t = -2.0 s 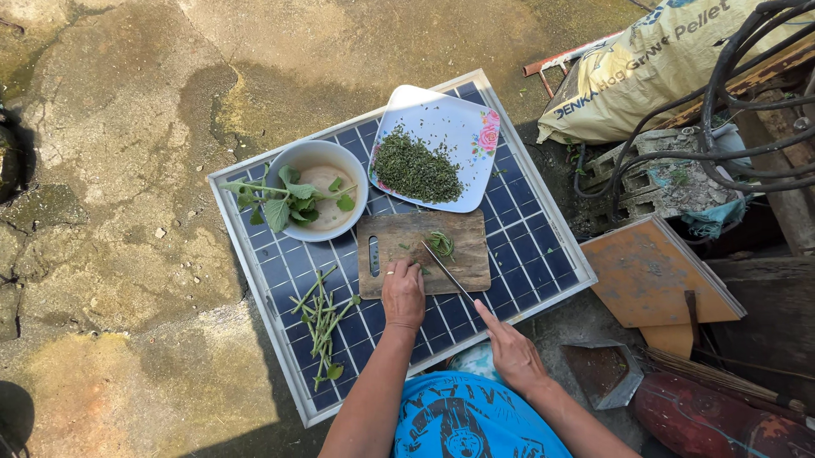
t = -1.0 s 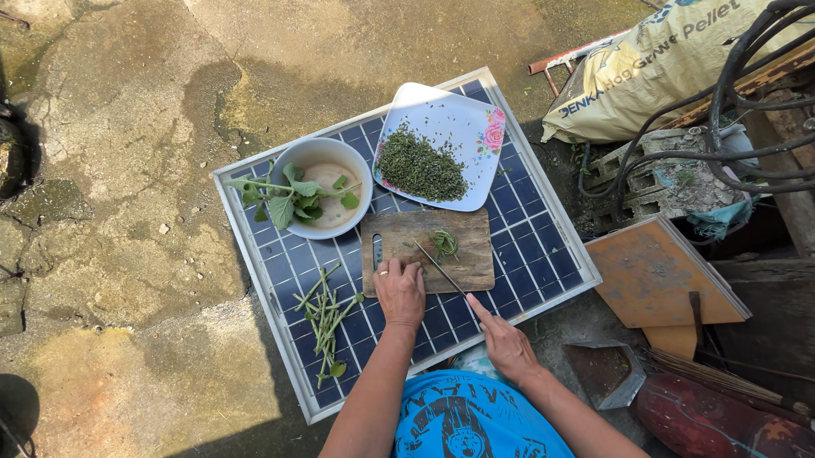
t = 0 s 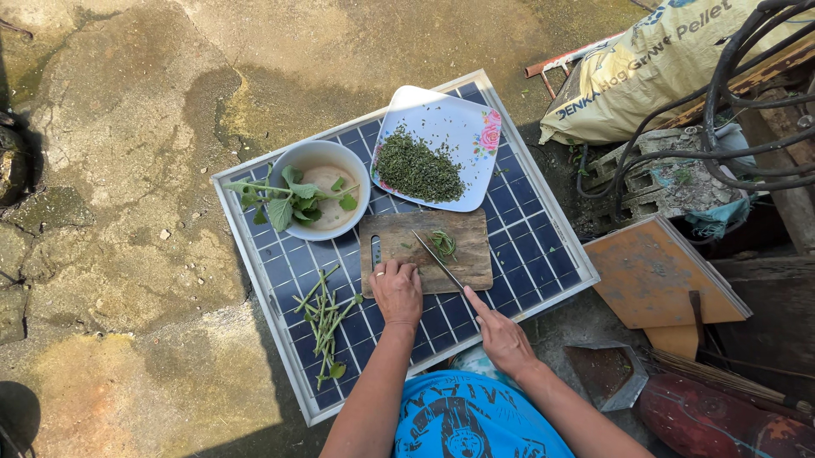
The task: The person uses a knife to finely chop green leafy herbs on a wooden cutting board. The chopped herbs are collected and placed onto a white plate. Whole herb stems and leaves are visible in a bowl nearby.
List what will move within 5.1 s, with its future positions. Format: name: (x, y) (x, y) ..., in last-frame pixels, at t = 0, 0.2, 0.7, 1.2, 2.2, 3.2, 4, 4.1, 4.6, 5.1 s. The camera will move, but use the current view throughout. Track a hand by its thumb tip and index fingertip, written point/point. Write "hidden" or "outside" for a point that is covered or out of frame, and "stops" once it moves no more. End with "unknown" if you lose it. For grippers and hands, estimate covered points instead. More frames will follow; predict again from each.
kitchen knife: (451, 276) (445, 288) (441, 286) (443, 283) (491, 272) (486, 273) (479, 278) (477, 276) (467, 276) (459, 275)
left hand: (416, 271)/(413, 267) (415, 269)/(411, 267) (415, 272)/(413, 269) (417, 270)/(411, 264) (403, 259)/(407, 252) (425, 253)/(428, 254) (436, 269)/(424, 236) (436, 264)/(426, 241) (434, 257)/(429, 244) (432, 253)/(428, 250)
right hand: (480, 320)/(468, 284) (480, 331)/(466, 297) (479, 326)/(463, 297) (480, 326)/(463, 294) (510, 318)/(507, 280) (509, 320)/(506, 285) (503, 325)/(499, 290) (502, 325)/(498, 290) (494, 322)/(485, 288) (490, 324)/(478, 288)

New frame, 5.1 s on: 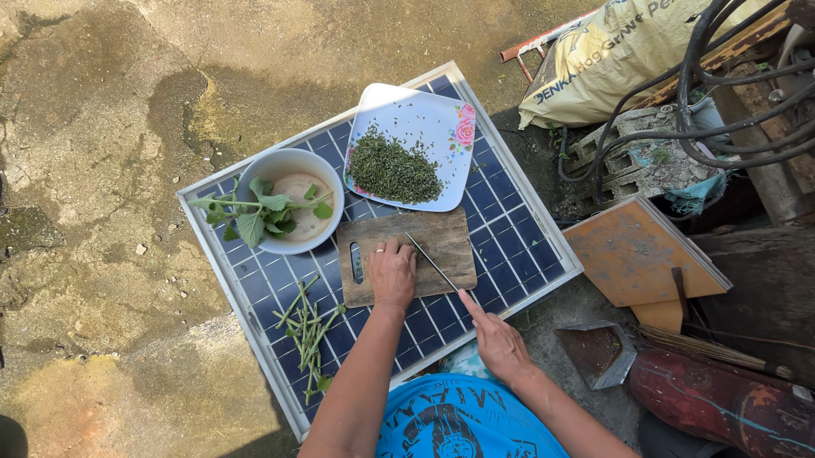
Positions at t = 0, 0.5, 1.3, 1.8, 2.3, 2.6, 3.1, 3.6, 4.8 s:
kitchen knife: (444, 276) (443, 277) (442, 280) (435, 275) (434, 274) (440, 277) (428, 269) (440, 277) (440, 279)
right hand: (478, 324)/(464, 288) (473, 322)/(461, 287) (472, 324)/(460, 291) (464, 321)/(453, 288) (465, 319)/(452, 284) (470, 324)/(458, 288) (454, 312)/(443, 277) (470, 320)/(458, 286) (469, 321)/(459, 288)

